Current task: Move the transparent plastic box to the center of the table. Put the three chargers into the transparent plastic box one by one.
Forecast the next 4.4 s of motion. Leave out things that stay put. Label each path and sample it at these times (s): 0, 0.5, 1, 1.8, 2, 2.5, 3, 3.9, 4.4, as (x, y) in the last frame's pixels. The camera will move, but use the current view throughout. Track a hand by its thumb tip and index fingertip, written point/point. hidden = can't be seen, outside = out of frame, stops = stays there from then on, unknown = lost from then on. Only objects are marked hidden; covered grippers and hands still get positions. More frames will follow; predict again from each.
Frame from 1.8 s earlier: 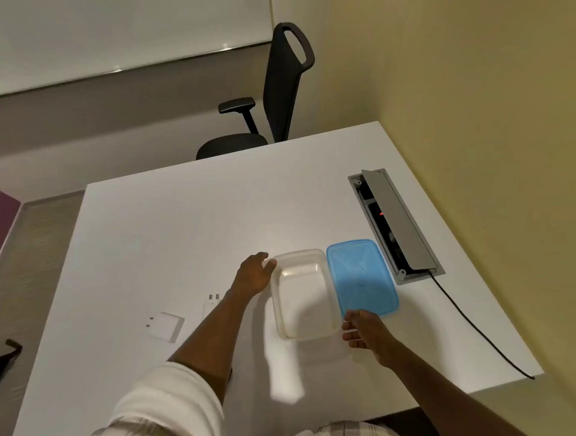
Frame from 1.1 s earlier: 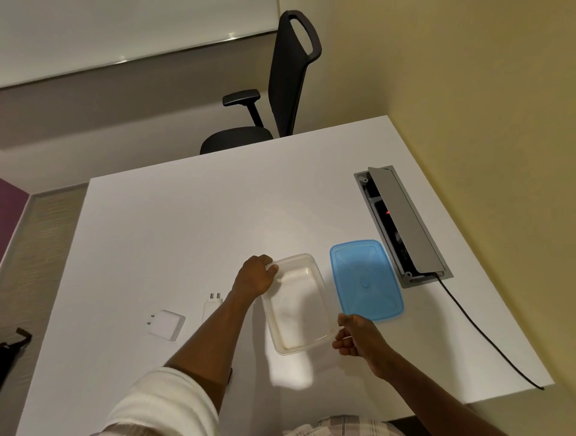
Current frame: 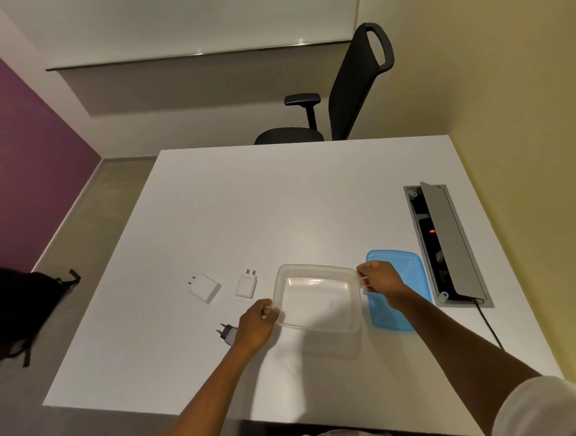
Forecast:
black and grey charger: (229, 334) (229, 334) (227, 338) (248, 354) (263, 328) (291, 297) (284, 296) stops
large white charger: (204, 288) (204, 288) (204, 288) (204, 288) (204, 288) (204, 288) (204, 288) (200, 289) (208, 302)
left hand: (276, 309)/(273, 303) (211, 332)/(197, 316) (210, 353)/(197, 334) (231, 346)/(211, 319) (229, 345)/(211, 320) (229, 343)/(212, 321) (229, 344)/(211, 321) (196, 330)/(178, 315) (196, 330)/(178, 316)
right hand: (365, 273)/(365, 282) (277, 280)/(272, 284) (241, 351)/(228, 327) (244, 378)/(248, 338) (254, 354)/(265, 314) (286, 314)/(297, 289) (280, 313)/(290, 292) (208, 295)/(198, 271) (210, 316)/(206, 289)

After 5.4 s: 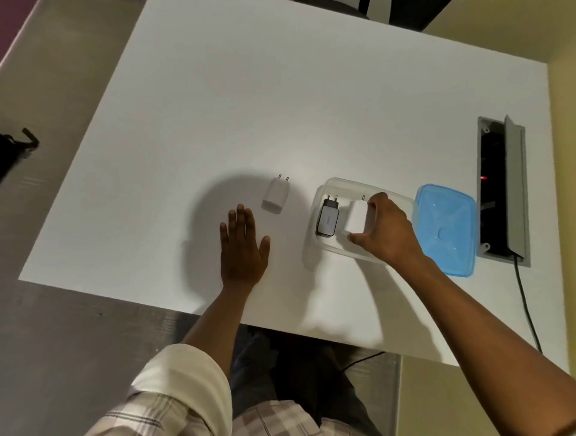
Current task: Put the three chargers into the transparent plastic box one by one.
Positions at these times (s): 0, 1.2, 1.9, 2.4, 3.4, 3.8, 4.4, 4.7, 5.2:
large white charger: (357, 217) (349, 226) stops
small white charger: (276, 193) (275, 192) (269, 208) (287, 223) (369, 225) (368, 231) stops
left hand: (265, 237)/(245, 212) (247, 216)/(234, 189) (247, 217)/(234, 189) (266, 231)/(251, 205) (295, 243)/(282, 213) (295, 244)/(282, 214) (294, 240)/(280, 212) (293, 218)/(289, 219) (359, 201)/(368, 202)
right hand: (346, 237)/(369, 211) (280, 188)/(291, 177) (265, 219)/(274, 194) (276, 236)/(290, 203) (362, 239)/(376, 212) (363, 246)/(377, 218) (386, 243)/(396, 222) (431, 241)/(430, 240) (498, 259)/(490, 265)

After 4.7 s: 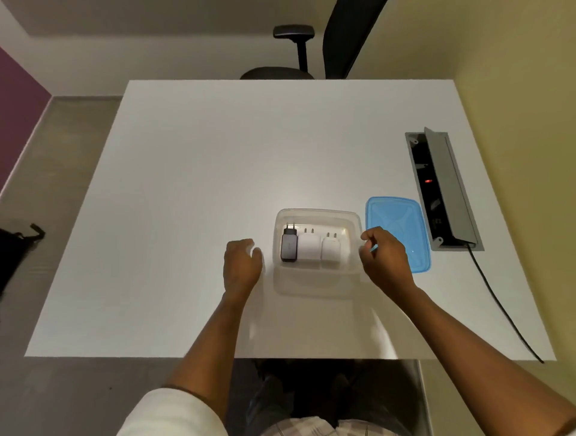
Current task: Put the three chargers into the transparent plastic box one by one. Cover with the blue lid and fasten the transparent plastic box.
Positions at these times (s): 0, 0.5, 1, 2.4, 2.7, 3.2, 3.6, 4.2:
blue plastic lid: (399, 233) (399, 233) (397, 236) (425, 184) (392, 190) (335, 202) (327, 221) (319, 244)
left hand: (253, 250)/(252, 252) (300, 223)/(310, 223) (393, 227)/(390, 221) (388, 180)/(394, 181) (356, 149)/(362, 176) (291, 204)/(301, 206) (286, 229)/(291, 224) (301, 249)/(283, 231)
right hand: (367, 244)/(366, 243) (428, 247)/(423, 254) (440, 260)/(438, 264) (497, 218)/(509, 218) (465, 217)/(474, 214) (407, 230)/(418, 211) (377, 249)/(379, 241) (360, 269)/(367, 252)

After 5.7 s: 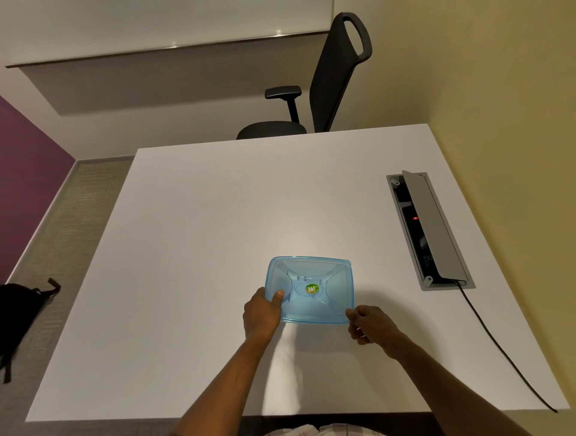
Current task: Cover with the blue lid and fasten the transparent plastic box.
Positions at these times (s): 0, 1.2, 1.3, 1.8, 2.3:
left hand: (278, 291)/(274, 296) (285, 287)/(272, 283) (284, 287)/(272, 283) (277, 288)/(268, 277) (279, 289)/(268, 292)
right hand: (345, 311)/(350, 324) (345, 289)/(352, 276) (345, 289)/(353, 270) (345, 286)/(349, 272) (344, 286)/(353, 292)

